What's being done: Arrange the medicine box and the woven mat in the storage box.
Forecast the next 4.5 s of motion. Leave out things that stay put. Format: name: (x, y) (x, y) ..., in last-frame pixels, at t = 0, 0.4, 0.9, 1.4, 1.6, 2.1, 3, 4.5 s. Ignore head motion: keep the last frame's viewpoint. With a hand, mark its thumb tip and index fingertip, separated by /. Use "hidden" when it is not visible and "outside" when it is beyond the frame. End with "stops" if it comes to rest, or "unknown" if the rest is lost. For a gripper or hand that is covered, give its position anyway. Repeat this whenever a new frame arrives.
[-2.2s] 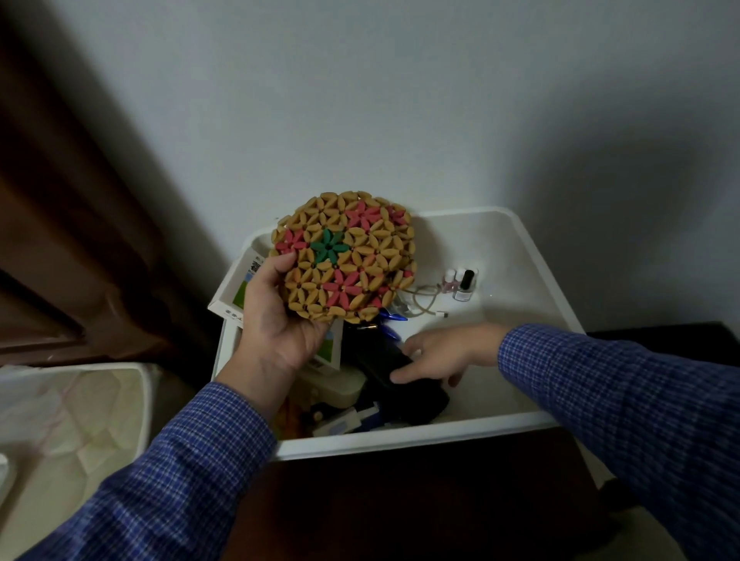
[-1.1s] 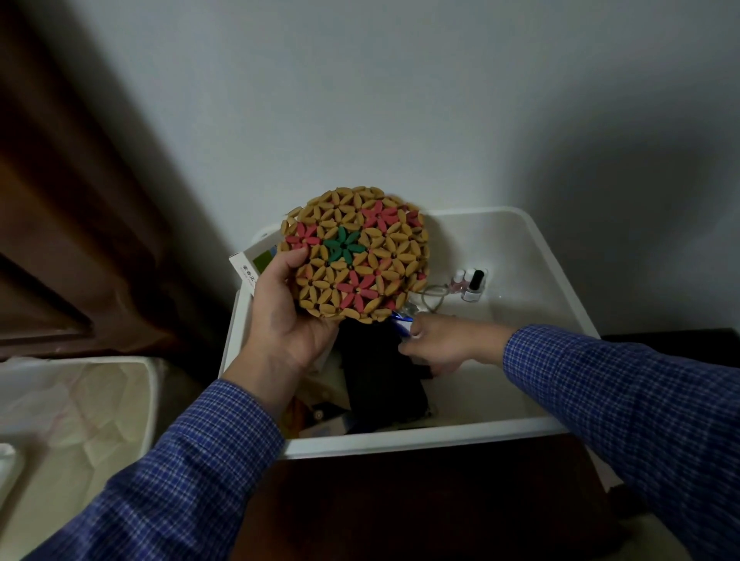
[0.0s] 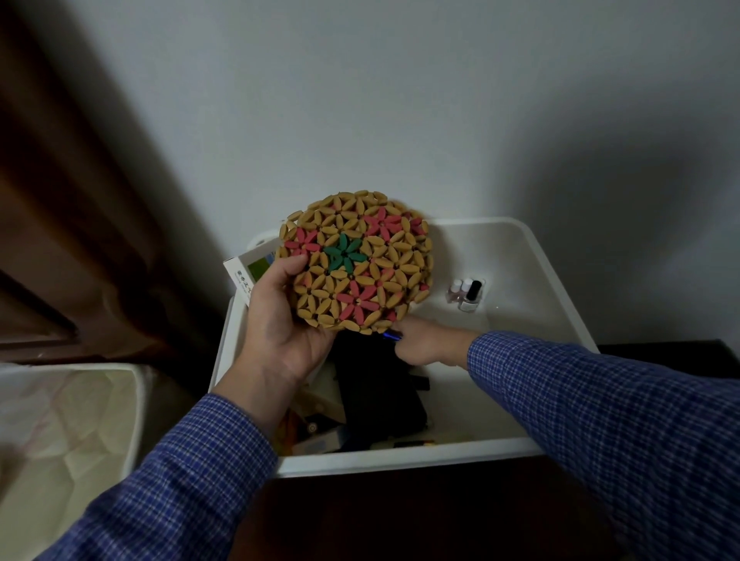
stack of woven flower mats: (356, 261) (358, 263) (372, 267) (442, 490) outside (433, 527) (440, 534) (438, 509)
left hand: (316, 260)/(340, 244) (319, 262)/(345, 248) (329, 258)/(355, 242) (391, 513)/(354, 404) outside/(391, 554) outside/(385, 515) (360, 495)/(386, 492) (357, 490)/(387, 487)
right hand: (399, 347)/(387, 340) (423, 326)/(431, 336) (468, 222)/(429, 260) (495, 534)/(523, 384) outside/(537, 511) (457, 547)/(473, 485) (455, 560)/(461, 489) (458, 540)/(469, 470)

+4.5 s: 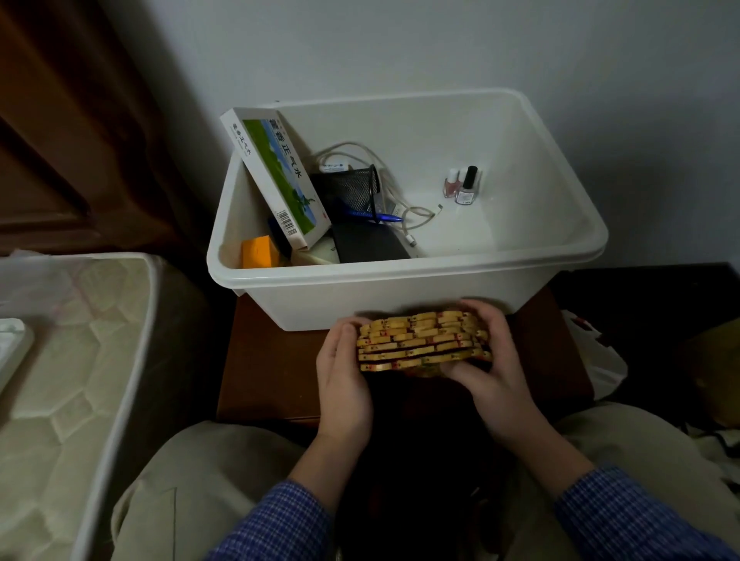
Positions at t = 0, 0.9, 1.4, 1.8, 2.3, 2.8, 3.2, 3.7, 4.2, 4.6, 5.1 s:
stack of woven flower mats: (423, 342) (414, 337) (414, 333) (421, 335) (418, 340) (503, 332) (506, 126) (495, 174) (478, 243) (473, 259) (479, 267)
black pouch: (368, 242) (368, 242) (368, 242) (368, 242) (368, 242) (368, 242) (368, 242) (368, 242) (363, 261) (362, 257) (366, 193)
white remote control: hidden hidden hidden hidden hidden hidden hidden hidden (429, 306) (429, 306) (439, 295)
left hand: (350, 328)/(378, 329) (343, 324)/(373, 326) (344, 325)/(378, 322) (346, 326)/(379, 323) (343, 323)/(374, 331) (455, 340)/(441, 292) (464, 132)/(453, 125) (437, 235)/(442, 206) (421, 279)/(406, 267) (418, 283)/(406, 267) (438, 289)/(409, 269)
right hand: (441, 365)/(453, 308) (414, 360)/(425, 306) (422, 359)/(435, 305) (415, 360)/(433, 311) (413, 371)/(432, 327) (515, 331)/(495, 281) (535, 112)/(495, 101) (497, 160)/(468, 149) (473, 231)/(451, 221) (457, 238)/(444, 225) (453, 253)/(445, 232)

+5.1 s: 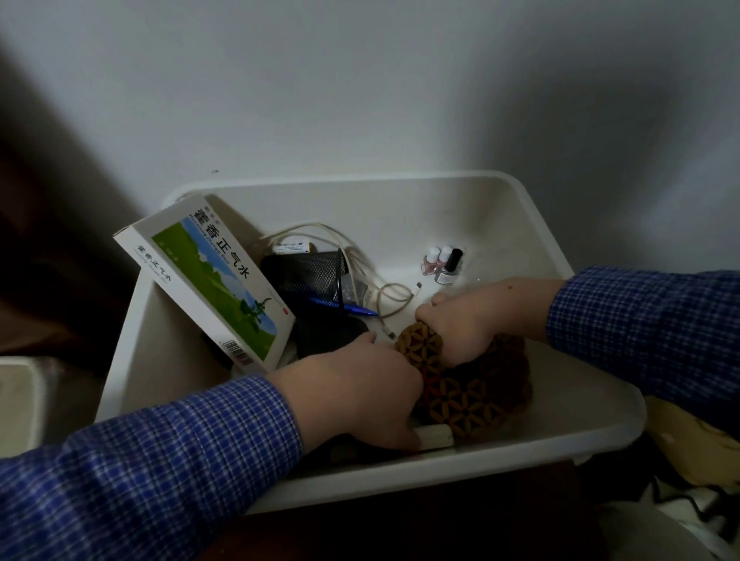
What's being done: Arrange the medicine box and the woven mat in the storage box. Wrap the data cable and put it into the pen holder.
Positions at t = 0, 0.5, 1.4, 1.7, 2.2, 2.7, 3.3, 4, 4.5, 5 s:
stack of woven flower mats: (468, 379) (464, 380) (465, 376) (464, 365) (446, 363) stops
white and green medicine box: (208, 282) (208, 282) (208, 282) (208, 282) (208, 282) (208, 282) (208, 282) (208, 282) (195, 309) (227, 276)
black pouch: (332, 341) (335, 339) (349, 377) (355, 392) stops
white remote control: (425, 437) (413, 441) (411, 426) (426, 418) (428, 407) (463, 408) stops
black mesh pen holder: (306, 281) (306, 281) (306, 281) (306, 281) (306, 281) (306, 281) (316, 267) (322, 269) (297, 265) (328, 260)
white data cable: (377, 289) (377, 289) (377, 289) (377, 289) (377, 289) (377, 289) (377, 282) (359, 276) (361, 291) (373, 299)
left hand: (424, 434)/(388, 411) (386, 427)/(393, 421) (397, 417)/(376, 406) (424, 411)/(418, 413) (432, 377)/(416, 390) (416, 400)/(396, 409) (350, 278)/(331, 276) (337, 276)/(327, 284) (324, 261)/(324, 262) (296, 235)/(278, 250)
right hand: (437, 359)/(425, 323) (436, 360)/(421, 320) (436, 356)/(417, 325) (443, 344)/(408, 302) (469, 422)/(433, 382) (424, 356)/(436, 344) (410, 289)/(400, 280) (371, 302)/(357, 281) (331, 299)/(338, 304) (371, 301)/(356, 310)

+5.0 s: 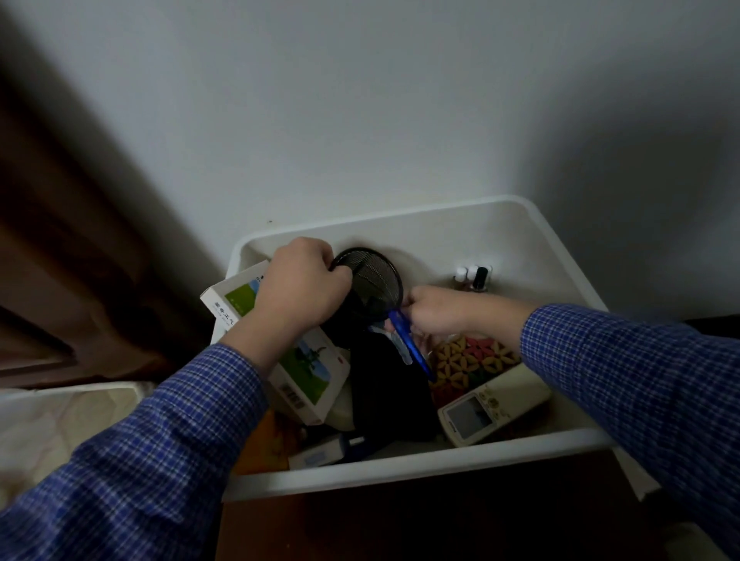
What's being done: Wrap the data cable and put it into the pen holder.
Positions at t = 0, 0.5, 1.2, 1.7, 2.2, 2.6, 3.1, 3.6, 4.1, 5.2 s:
black mesh pen holder: (364, 286) (370, 260) (420, 262) (428, 282) (396, 290) (387, 291) (379, 288) (396, 299) (417, 298) (438, 403)
white data cable: (407, 318) (411, 322) (359, 343) (364, 344) (360, 344) (372, 336) (386, 295) (416, 309) (483, 285) (353, 211)
left hand: (336, 267)/(322, 280) (338, 262)/(347, 263) (383, 266)/(399, 262) (390, 283)/(408, 274) (370, 283)/(375, 274) (359, 286)/(357, 286) (358, 251)/(351, 277) (393, 285)/(367, 302) (412, 293)/(397, 294) (61, 219)/(87, 344)
right hand: (405, 320)/(392, 329) (409, 339)/(408, 346) (389, 358)/(378, 355) (391, 358)/(383, 354) (391, 362)/(377, 351) (404, 345)/(400, 343) (396, 296)/(386, 315) (442, 293)/(449, 318) (560, 238)/(588, 218) (635, 250)/(625, 312)

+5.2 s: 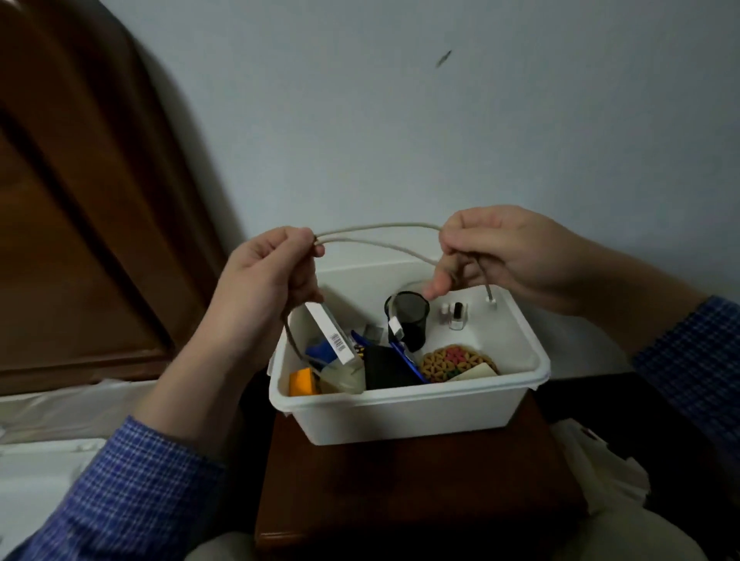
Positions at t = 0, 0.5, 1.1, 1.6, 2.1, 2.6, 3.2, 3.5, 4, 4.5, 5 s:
white data cable: (379, 234) (396, 320) (427, 435) (430, 388) (426, 396) (422, 388) (399, 370) (393, 384) (397, 398) (352, 451) (387, 475)
left hand: (310, 233)/(321, 257) (373, 316)/(393, 359) (401, 288)/(387, 337) (423, 381)/(422, 363) (403, 398)/(434, 421) (407, 388)/(390, 447) (408, 362)/(418, 401) (382, 345)/(428, 371) (372, 354)/(404, 390) (280, 299)/(284, 335) (413, 362)/(430, 418)
right hand: (441, 241)/(448, 260) (436, 297)/(447, 325) (422, 384)/(396, 401) (414, 386)/(391, 409) (441, 357)/(420, 363) (466, 362)/(456, 365) (429, 343)/(422, 360) (408, 392)/(387, 365) (397, 401)/(397, 426) (422, 518)/(427, 559) (400, 432)/(408, 441)

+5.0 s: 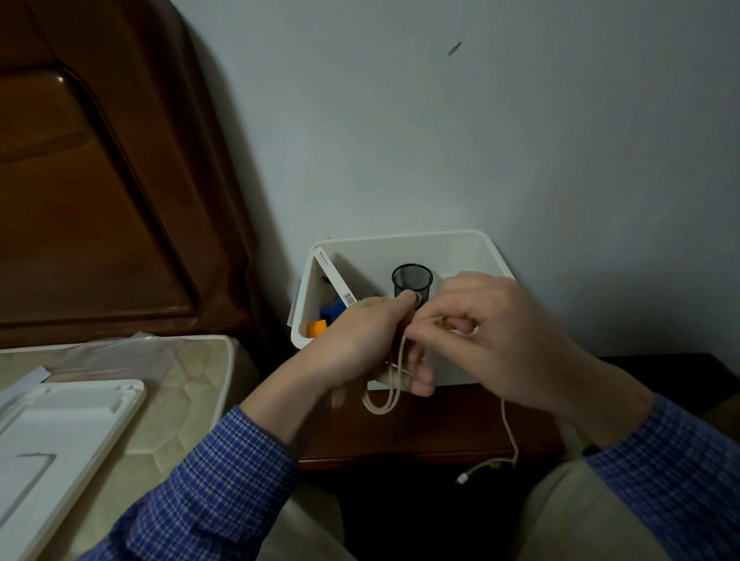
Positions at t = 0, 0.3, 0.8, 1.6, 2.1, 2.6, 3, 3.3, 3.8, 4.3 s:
white data cable: (395, 370) (402, 332) (408, 307) (395, 307) (370, 349) (413, 366) (407, 362) (406, 341) (437, 340) (469, 378)
left hand: (419, 290)/(431, 340) (415, 289)/(411, 337) (412, 292)/(398, 334) (398, 291)/(405, 322) (351, 261)/(355, 281) (448, 318)/(438, 355) (437, 315)/(425, 348) (419, 292)/(415, 347) (434, 333)/(428, 368) (462, 379)/(456, 416)
right hand: (408, 326)/(414, 339) (407, 316)/(432, 306) (434, 276)/(432, 288) (406, 345)/(398, 356) (403, 404)/(398, 434) (421, 333)/(439, 342) (436, 321)/(437, 332) (451, 309)/(457, 312) (472, 286)/(469, 292) (447, 264)/(448, 262)

